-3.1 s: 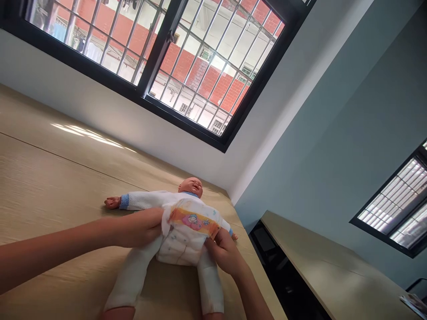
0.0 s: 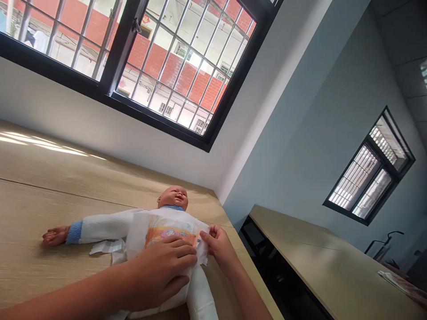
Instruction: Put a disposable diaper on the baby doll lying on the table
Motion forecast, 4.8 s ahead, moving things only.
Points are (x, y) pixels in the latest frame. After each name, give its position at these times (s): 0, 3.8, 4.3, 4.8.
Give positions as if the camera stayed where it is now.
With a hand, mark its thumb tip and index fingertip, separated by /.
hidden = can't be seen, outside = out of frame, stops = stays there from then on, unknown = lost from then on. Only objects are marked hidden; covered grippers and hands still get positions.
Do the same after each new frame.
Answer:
white disposable diaper with printed waistband: (162, 240) (170, 278) (169, 280) (166, 279)
left hand: (186, 276)/(196, 275) (183, 248)/(187, 249) (184, 255)/(188, 262) (199, 254)/(187, 265)
right hand: (201, 231)/(207, 235) (202, 269)/(205, 266) (200, 260)/(202, 261) unknown

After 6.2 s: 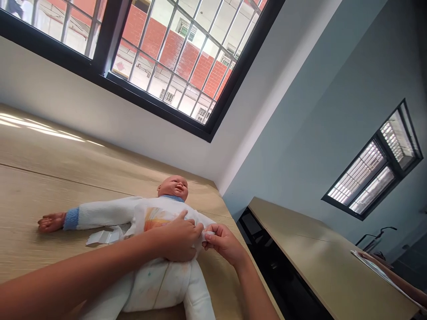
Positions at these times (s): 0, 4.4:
right hand: (205, 236)/(208, 240) (184, 225)/(186, 232)

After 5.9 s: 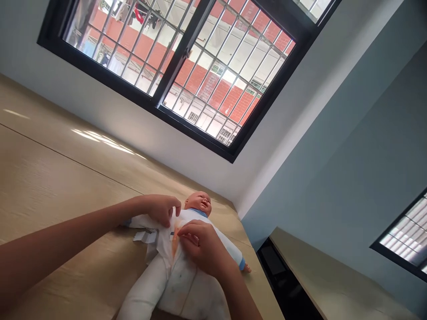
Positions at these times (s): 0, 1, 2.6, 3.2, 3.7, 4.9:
white disposable diaper with printed waistband: (180, 274) (173, 285) (175, 281) (177, 282) (179, 278) (184, 274)
right hand: (184, 238)/(174, 241) (158, 251)/(153, 253) (156, 244)/(164, 252) (172, 245)/(163, 247) (180, 244)/(173, 241) (194, 233)/(195, 242)

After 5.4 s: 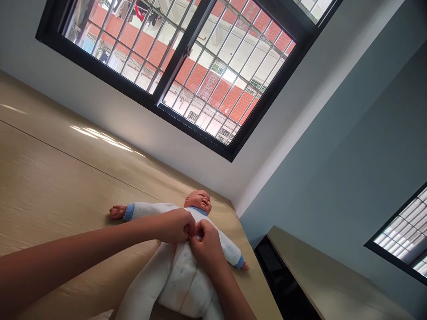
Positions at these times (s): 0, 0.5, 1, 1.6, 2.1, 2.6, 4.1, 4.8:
left hand: (184, 236)/(187, 242) (192, 234)/(182, 232) (191, 238)/(180, 233) (168, 260)/(184, 243) (169, 250)/(183, 243) (171, 244)/(182, 243) (171, 248)/(177, 242) (171, 247)/(177, 243)
right hand: (195, 238)/(195, 236) (211, 235)/(217, 251) (200, 242)/(211, 251) (209, 256)/(215, 259) (208, 271)/(215, 266) (208, 265)/(222, 271) (207, 278)/(218, 272) (207, 265)/(220, 268)

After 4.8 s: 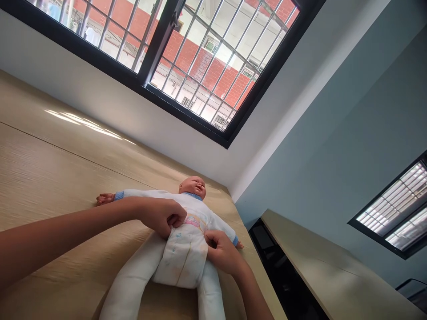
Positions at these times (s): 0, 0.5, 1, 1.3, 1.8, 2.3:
left hand: (164, 232)/(171, 228) (165, 232)/(172, 228) (165, 232)/(172, 227) (166, 233)/(171, 228) (165, 232)/(171, 227) (168, 223)/(172, 222)

